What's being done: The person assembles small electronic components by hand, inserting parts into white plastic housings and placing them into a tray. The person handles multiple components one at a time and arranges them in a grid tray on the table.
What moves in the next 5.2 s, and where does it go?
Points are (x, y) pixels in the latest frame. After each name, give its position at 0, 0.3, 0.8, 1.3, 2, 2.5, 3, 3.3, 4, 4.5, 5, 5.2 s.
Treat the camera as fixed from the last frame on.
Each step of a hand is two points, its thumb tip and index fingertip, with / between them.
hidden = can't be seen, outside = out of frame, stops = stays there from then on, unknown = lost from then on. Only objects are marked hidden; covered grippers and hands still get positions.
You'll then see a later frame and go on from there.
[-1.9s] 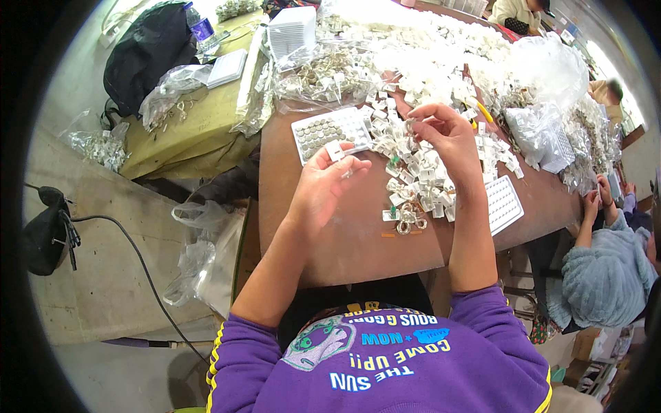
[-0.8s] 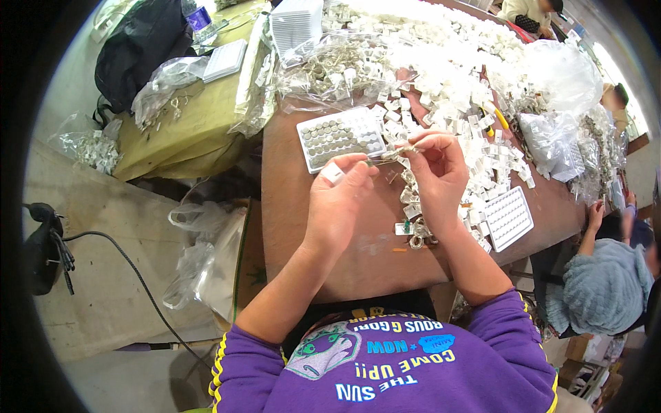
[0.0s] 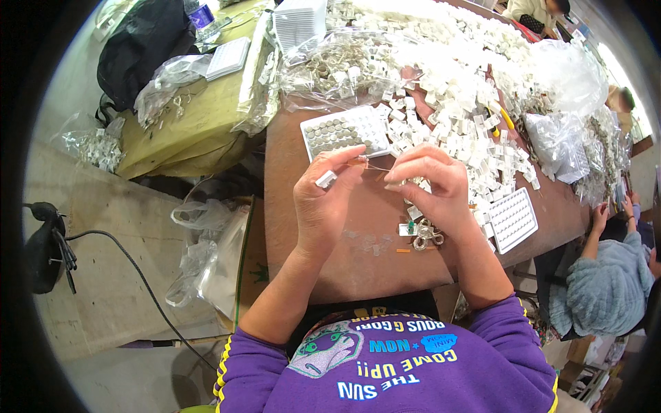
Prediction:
white plastic battery housing with LED wire: (326, 180) (327, 181) (340, 184) (350, 185) (347, 176) (356, 175) (363, 178) (370, 183) (372, 188) (337, 166) (345, 172) (345, 171)
left hand: (359, 172)/(359, 147) (360, 176)/(363, 149) (373, 177)/(369, 160) (381, 180)/(374, 170) (355, 183)/(359, 167) (361, 192)/(350, 182) (365, 195)/(358, 187) (369, 202)/(363, 193) (373, 208)/(365, 198) (340, 176)/(335, 177) (350, 182)/(342, 182) (344, 179)/(340, 181)
right hand: (394, 184)/(393, 177) (403, 202)/(395, 194) (388, 181)/(386, 170) (388, 179)/(387, 173) (378, 180)/(377, 178) (371, 189)/(368, 186) (374, 199)/(373, 198) (378, 198)/(375, 199) (373, 201)/(371, 199) (366, 195)/(365, 194) (372, 188)/(375, 185) (364, 199)/(366, 196)

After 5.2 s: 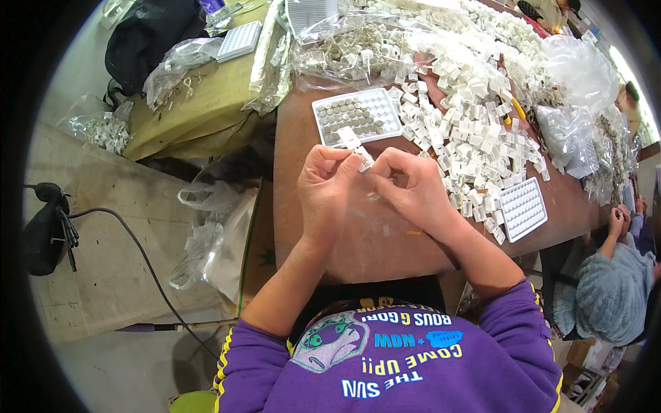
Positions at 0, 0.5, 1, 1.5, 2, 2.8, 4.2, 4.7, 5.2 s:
white plastic battery housing with LED wire: (356, 150) (334, 144) (335, 142) (338, 139) (349, 138) (341, 143) (345, 140) (357, 144) (347, 141)
silver button cell battery: hidden hidden hidden (369, 102) (352, 149) (345, 156) hidden hidden hidden
silver button cell battery: hidden hidden hidden hidden hidden hidden (365, 113) (358, 148) (349, 151)
left hand: (355, 158)/(351, 159) (328, 145)/(332, 145) (325, 143)/(332, 145) (327, 141)/(334, 140) (344, 147)/(344, 148) (331, 144)/(338, 143) (334, 142)/(340, 142) (347, 148)/(351, 147) (336, 147)/(342, 146)
right hand: (375, 178)/(377, 175) (399, 131)/(396, 127) (384, 116)/(384, 111) (370, 104)/(369, 97) (361, 151)/(361, 146) (358, 156)/(347, 134) (369, 114)/(370, 107) (366, 150)/(365, 141) (363, 162)/(354, 149)

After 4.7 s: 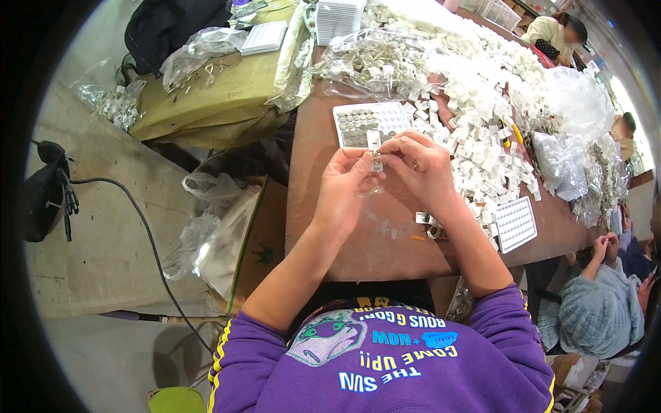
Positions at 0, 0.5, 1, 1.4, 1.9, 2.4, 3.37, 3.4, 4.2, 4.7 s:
white plastic battery housing with LED wire: (375, 150) (367, 146) (390, 162) (369, 160) (384, 166) (383, 164) (367, 145) (367, 146) (367, 144) (383, 160)
silver button cell battery: (377, 154) (368, 156) (388, 170) hidden hidden hidden hidden hidden hidden hidden
left hand: (365, 153)/(368, 152) (356, 150)/(362, 151) (376, 160)/(385, 157) (361, 153)/(374, 151) (373, 159)/(378, 155) (371, 161)/(383, 151) (355, 145)/(357, 134) (356, 145)/(357, 135) (359, 145)/(359, 136) (370, 153)/(381, 147)
right hand: (384, 156)/(384, 148) (380, 167)/(375, 153) (390, 151)/(387, 144) (375, 176)/(373, 154) (389, 162)/(389, 149) (386, 172)/(383, 155) (410, 222)/(406, 219) (408, 225)/(405, 221) (376, 242)/(376, 239) (400, 150)/(399, 147)

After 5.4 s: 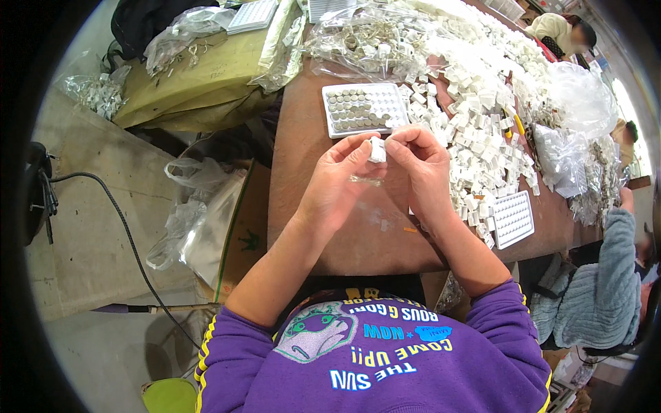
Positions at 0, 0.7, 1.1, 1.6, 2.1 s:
left hand: (364, 144)/(377, 136) (366, 145)/(375, 140) (368, 146)/(378, 142) (359, 145)/(371, 141) (427, 63)/(433, 39)
right hand: (391, 141)/(393, 139) (389, 150)/(390, 148) (388, 153)/(393, 152) (381, 158)/(386, 153) (519, 115)/(510, 102)

